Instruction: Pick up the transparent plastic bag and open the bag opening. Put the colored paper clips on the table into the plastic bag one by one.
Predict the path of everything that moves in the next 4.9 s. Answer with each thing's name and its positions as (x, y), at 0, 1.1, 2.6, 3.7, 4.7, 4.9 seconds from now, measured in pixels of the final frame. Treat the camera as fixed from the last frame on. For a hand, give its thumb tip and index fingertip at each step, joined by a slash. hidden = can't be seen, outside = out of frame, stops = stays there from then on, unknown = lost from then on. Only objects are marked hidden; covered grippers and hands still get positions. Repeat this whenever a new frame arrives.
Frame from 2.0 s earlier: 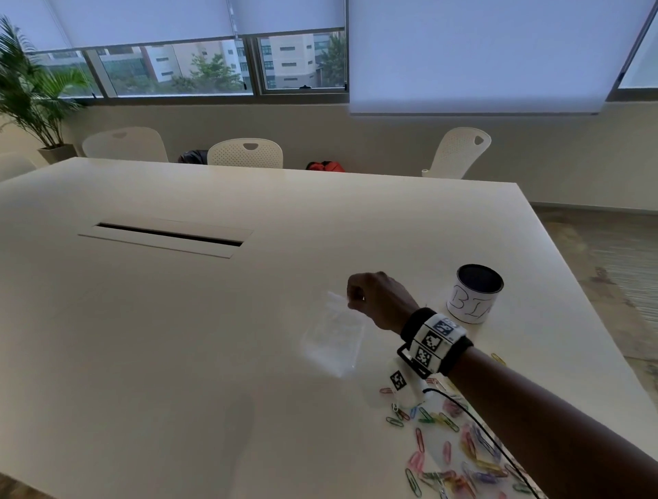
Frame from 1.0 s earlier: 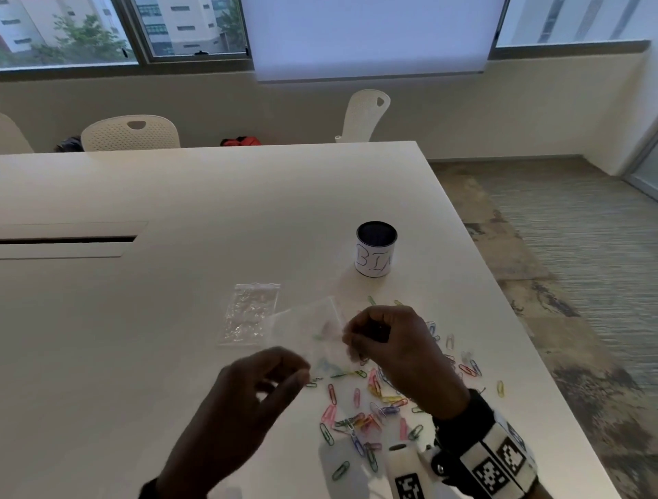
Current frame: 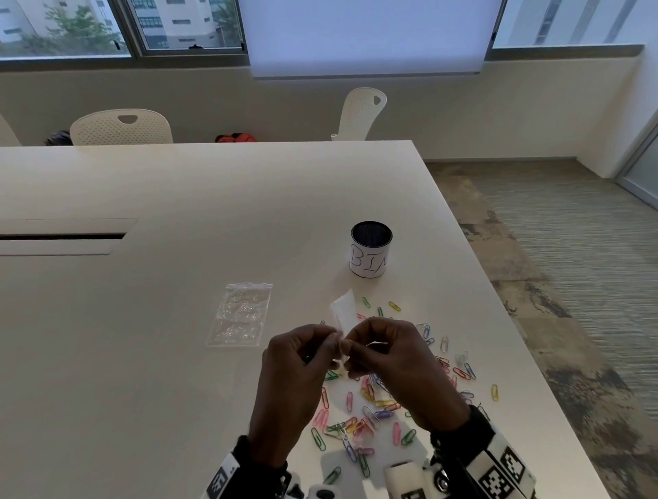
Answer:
transparent zip plastic bag: (344, 321) (317, 337) (337, 321) (300, 338) (271, 347) (272, 345)
left hand: (337, 337)/(344, 334) (330, 348)/(334, 343) (323, 325)/(321, 319) (320, 375)/(311, 309) (282, 371)/(276, 332) (283, 370)/(277, 332)
right hand: (343, 346)/(346, 347) (347, 352)/(351, 351) (349, 323)/(358, 313) (321, 327)/(321, 320) (311, 343)/(305, 340) (322, 343)/(320, 338)

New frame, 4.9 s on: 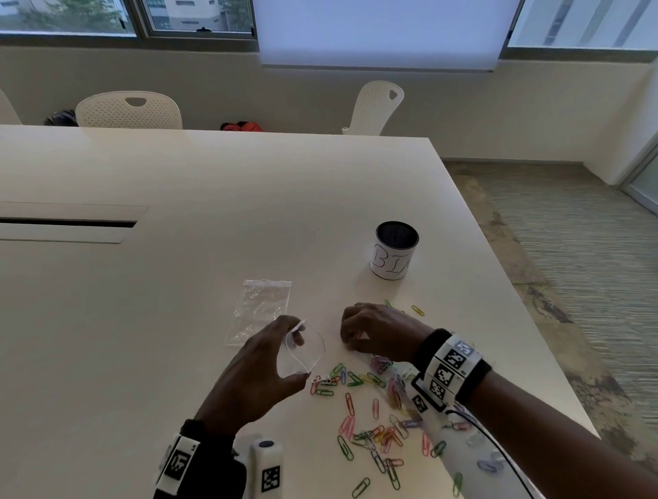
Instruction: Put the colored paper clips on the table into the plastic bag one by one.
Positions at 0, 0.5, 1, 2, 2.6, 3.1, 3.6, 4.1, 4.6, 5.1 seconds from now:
transparent zip plastic bag: (301, 350) (304, 348) (314, 343) (319, 338) (322, 339) (321, 339) (323, 340) (322, 342) (328, 344) (322, 350)
bunch of green and orange paper clips: hidden hidden hidden hidden hidden (393, 316) (391, 347) (398, 341) (375, 317) hidden
left hand: (313, 376)/(305, 336) (317, 372)/(310, 331) (328, 368)/(319, 326) (334, 360)/(328, 326) (334, 360)/(327, 321) (333, 360)/(326, 320) (334, 362)/(328, 324) (335, 366)/(327, 326) (339, 367)/(332, 326) (332, 368)/(328, 333)
right hand: (347, 347)/(344, 341) (369, 347)/(362, 352) (374, 334)/(371, 327) (351, 313)/(344, 302) (419, 305)/(407, 304) (400, 314)/(379, 314) (386, 371)/(375, 340) (394, 344)/(392, 347) (379, 317)/(375, 307) (332, 328)/(327, 321)

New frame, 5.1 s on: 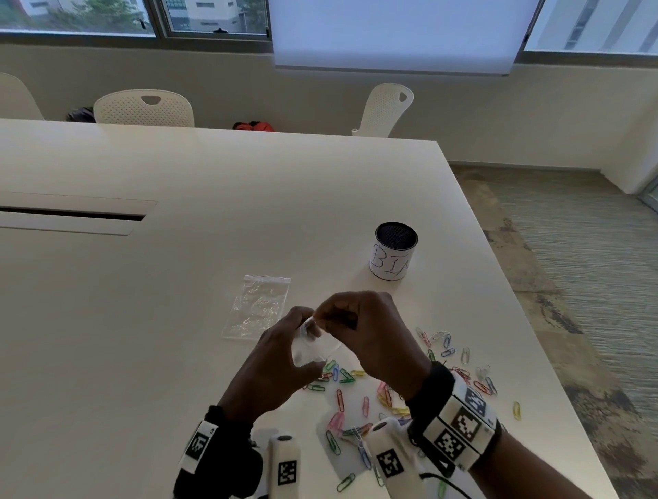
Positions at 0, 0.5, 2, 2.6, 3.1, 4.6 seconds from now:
transparent zip plastic bag: (314, 345) (287, 332) (324, 337) (328, 339) (324, 340) (332, 342)
bunch of green and blue paper clips: hidden (321, 378) (378, 357) (341, 320) hidden hidden
left hand: (323, 363)/(319, 329) (301, 351)/(294, 317) (334, 357)/(329, 319) (338, 360)/(334, 320) (335, 360)/(331, 322) (340, 363)/(336, 323)
right hand: (322, 323)/(318, 316) (321, 379)/(313, 368) (381, 360)/(377, 361) (351, 325)/(343, 318) (341, 319)/(332, 309) (392, 352)/(380, 355)

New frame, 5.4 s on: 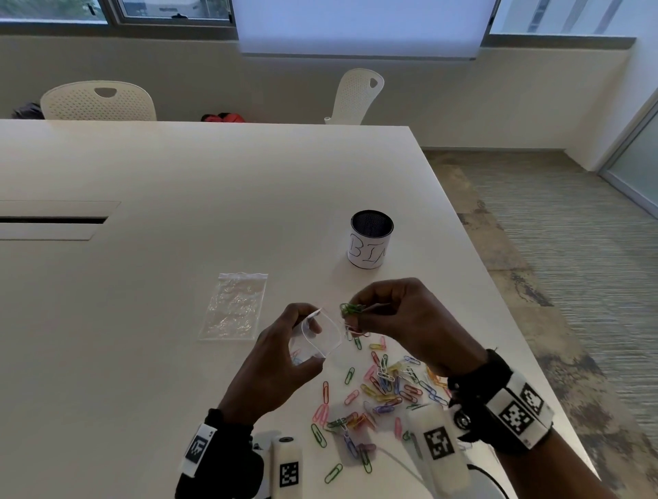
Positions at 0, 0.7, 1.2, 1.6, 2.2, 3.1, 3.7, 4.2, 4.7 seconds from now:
transparent zip plastic bag: (314, 337) (309, 339) (306, 338) stops
bunch of pink, orange and green paper clips: hidden hidden (328, 418) (323, 412) (348, 398) (353, 393) (364, 342) (307, 328) hidden
left hand: (326, 359)/(319, 318) (317, 357)/(314, 319) stops
right hand: (350, 323)/(349, 313) (326, 320)/(319, 312) (352, 355)/(344, 338) (317, 425)/(306, 396) (336, 412)/(325, 388) (352, 393)/(341, 383) (367, 347)/(366, 340) (312, 332)/(311, 323) (342, 314)/(337, 308)

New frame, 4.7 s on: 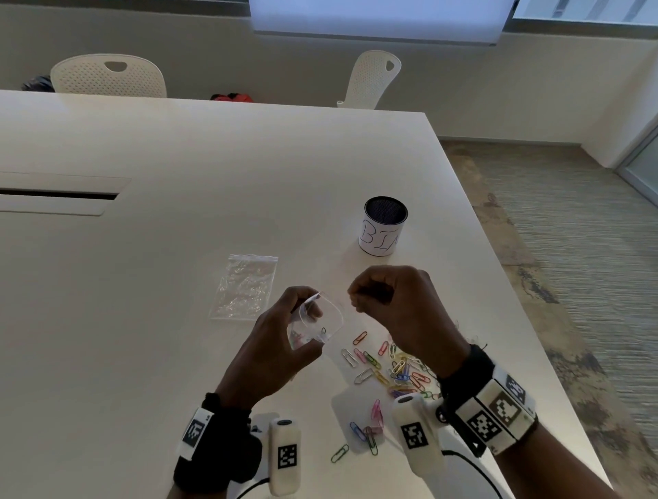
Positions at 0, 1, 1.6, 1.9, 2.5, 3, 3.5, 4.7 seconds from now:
bunch of pink and red paper clips: hidden (383, 359) (384, 351) (382, 363) (392, 347) (380, 324) (321, 318) hidden
right hand: (355, 299)/(351, 292) (370, 370)/(367, 363) (375, 365)/(368, 343) (375, 377)/(360, 353) (386, 351)/(383, 354) (384, 323)/(381, 314) (327, 313)/(319, 304) (386, 399)/(375, 398)

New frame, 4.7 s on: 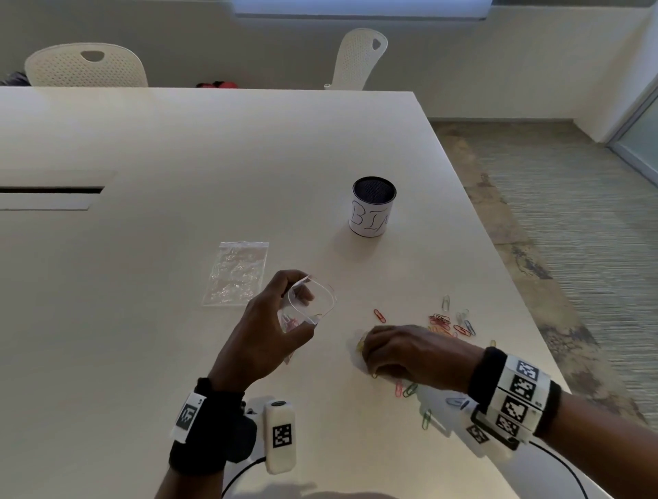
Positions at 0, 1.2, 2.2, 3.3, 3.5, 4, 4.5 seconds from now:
transparent zip plastic bag: (305, 305) (305, 303) (307, 306) (316, 308) stops
bunch of green, blue and white paper clips: hidden (379, 352) (348, 288) hidden hidden hidden hidden
bunch of mixed-color paper clips: hidden hidden hidden (441, 332) (441, 332) (437, 339) (413, 336)
left hand: (313, 326)/(309, 285) (312, 324)/(308, 285) (315, 327)/(313, 287) (321, 327)/(321, 287) (325, 328)/(326, 288) stops
right hand: (380, 374)/(369, 373) (376, 348)/(363, 344) (348, 287)/(345, 275) (436, 295)/(426, 285) (459, 307)/(444, 291) (422, 360)/(421, 311) (409, 343)/(402, 334)

